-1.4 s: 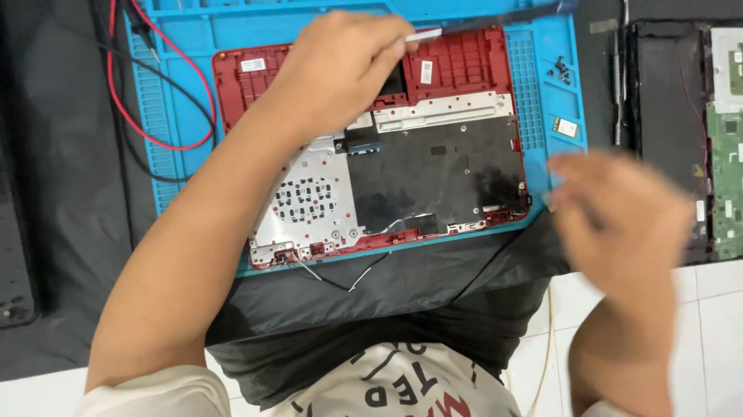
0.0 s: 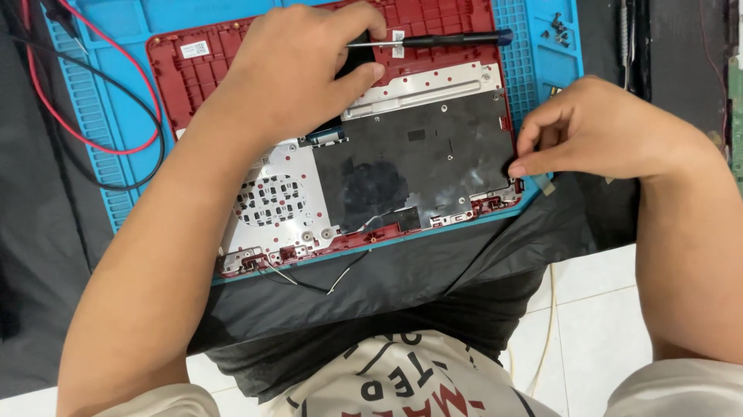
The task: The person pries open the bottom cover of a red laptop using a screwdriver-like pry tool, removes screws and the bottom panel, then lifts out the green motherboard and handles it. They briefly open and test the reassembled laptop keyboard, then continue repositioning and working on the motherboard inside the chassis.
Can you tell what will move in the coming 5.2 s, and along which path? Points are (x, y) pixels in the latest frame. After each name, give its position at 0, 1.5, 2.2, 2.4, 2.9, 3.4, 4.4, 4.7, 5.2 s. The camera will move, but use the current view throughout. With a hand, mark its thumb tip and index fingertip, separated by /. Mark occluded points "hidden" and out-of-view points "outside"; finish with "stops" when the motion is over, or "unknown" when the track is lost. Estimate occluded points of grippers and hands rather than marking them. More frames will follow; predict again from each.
black screwdriver with blue cap: (424, 41) hidden (431, 70) (424, 68) (389, 72) (320, 55) (322, 44) (324, 42) (320, 37)
left hand: (378, 72)/(370, 40) (372, 29)/(338, 30) (363, 71)/(342, 72) (369, 67)/(356, 70) (338, 66)/(338, 64) (268, 57)/(271, 60) (267, 52)/(274, 50) (266, 51)/(269, 55) (265, 48)/(266, 51)
right hand: (510, 173)/(524, 167) (505, 178)/(532, 167) (669, 207)/(677, 189) (741, 227)/outside (742, 215)/outside (724, 218)/outside outside outside outside

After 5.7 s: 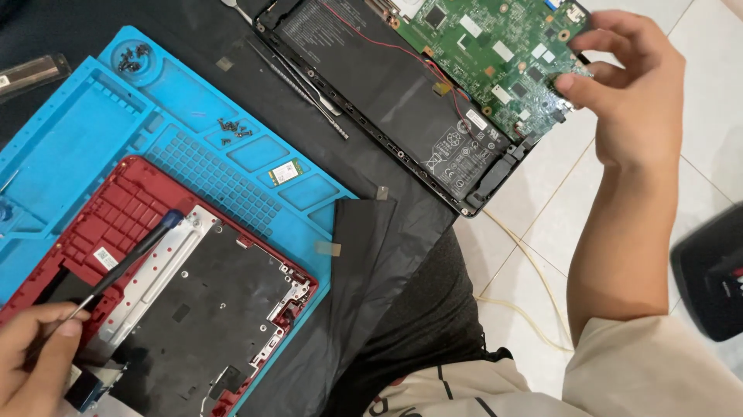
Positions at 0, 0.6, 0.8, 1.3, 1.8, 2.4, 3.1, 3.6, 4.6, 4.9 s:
black screwdriver with blue cap: (116, 272) (117, 270) (118, 266) (153, 252) (143, 254) (116, 269) (110, 262) (120, 250) (134, 240) (134, 245)
green motherboard: (497, 56) (580, 26) (524, 41) (287, 88) (255, 62) outside stops
black laptop bottom cover: (430, 72) (430, 72) (430, 72) (430, 72) (430, 72) (430, 72) (454, 62) (463, 51) (467, 31) (467, 31)
left hand: (74, 328)/(82, 316) (70, 329)/(79, 316) (72, 323)/(83, 312) (107, 307)/(112, 299) (94, 315)/(96, 305) (66, 331)/(73, 321) (60, 325)/(60, 327) (69, 305)/(72, 299) (86, 292)/(86, 278) (87, 300)/(87, 288)
right hand: (560, 81)/(588, 25) (624, 26)/outside (564, 38)/outside (331, 56)/(326, 29) (296, 43)/(303, 26) (549, 87)/(559, 46) (534, 25)/(544, 4) outside (493, 78)/(528, 18) (476, 154)/(527, 47)

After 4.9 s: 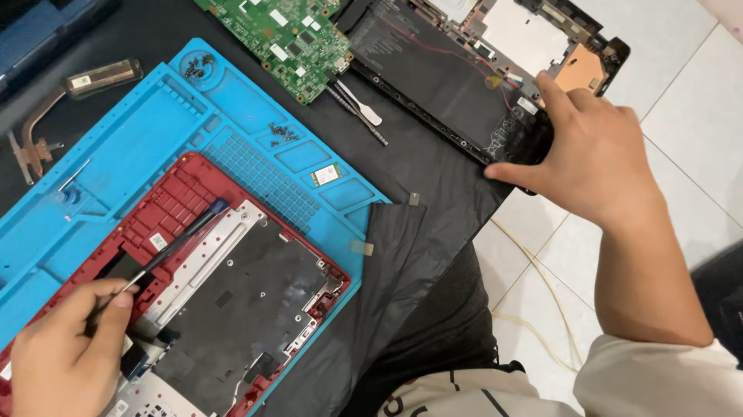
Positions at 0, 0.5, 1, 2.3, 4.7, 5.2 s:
black screwdriver with blue cap: (168, 251) (164, 253) (162, 259) (175, 267) (183, 256) (180, 255)
black laptop battery with speaker wires: (443, 72) (443, 72) (451, 93) (323, 93) (354, 116) (354, 116)
silver touchpad module with green board: (455, 7) (455, 7) (455, 7) hidden hidden (284, 90)
black laptop bottom cover: (482, 52) (482, 52) (482, 52) (482, 52) (482, 52) (495, 78)
left hand: (124, 300)/(124, 289) (118, 303)/(117, 293) (117, 307)/(115, 295) (127, 319)/(130, 309) (136, 302)/(138, 293) (139, 304)/(136, 296)
right hand: (492, 178)/(542, 81) (502, 162)/(536, 49) (530, 114)/(514, 71) (364, 85)/(350, 53) unknown

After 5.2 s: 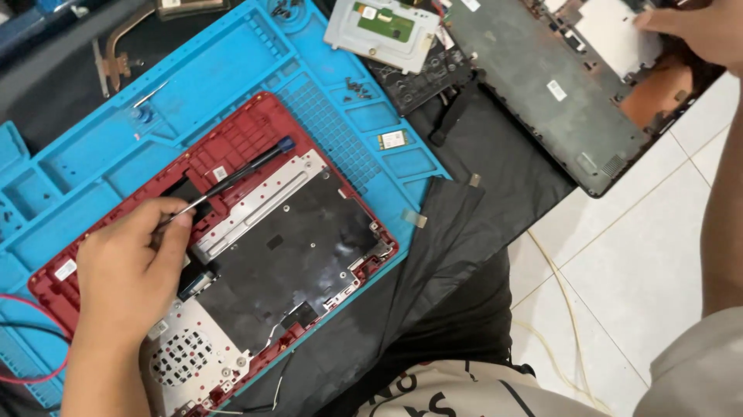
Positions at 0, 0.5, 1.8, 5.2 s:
black screwdriver with blue cap: (232, 178) (235, 170) (218, 203) (225, 273)
black laptop bottom cover: (580, 64) hidden (629, 81) (385, 81)
left hand: (187, 218)/(184, 209) (184, 207)/(181, 201) (178, 245)/(171, 238) (188, 317)/(193, 303)

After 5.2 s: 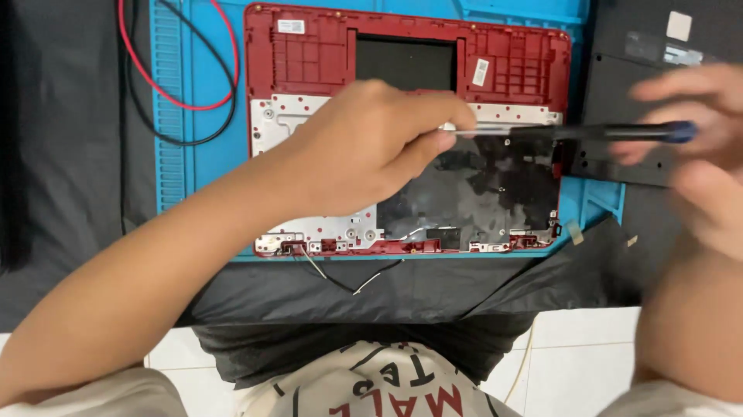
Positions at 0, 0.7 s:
black screwdriver with blue cap: (569, 132) (533, 164)
left hand: (450, 139)/(462, 131) (460, 185)/(463, 172)
right hand: (638, 148)/(661, 86) (548, 173)/(556, 151)

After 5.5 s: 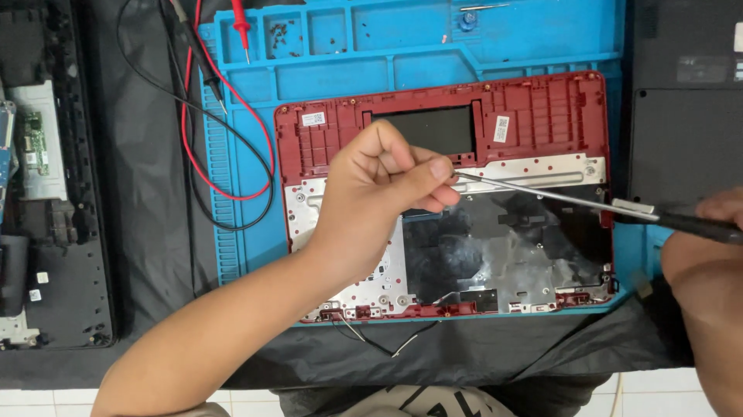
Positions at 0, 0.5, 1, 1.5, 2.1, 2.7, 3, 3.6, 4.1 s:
black screwdriver with blue cap: (650, 218) (636, 238) (663, 223) (738, 229) outside outside outside outside outside
left hand: (435, 163)/(407, 169) (431, 165)/(403, 171) (439, 174)/(408, 175) (462, 227)/(473, 176) (476, 303)/(504, 258) (511, 396)/(577, 322) (513, 368)/(581, 301) (511, 357)/(573, 307) (508, 352)/(566, 305)

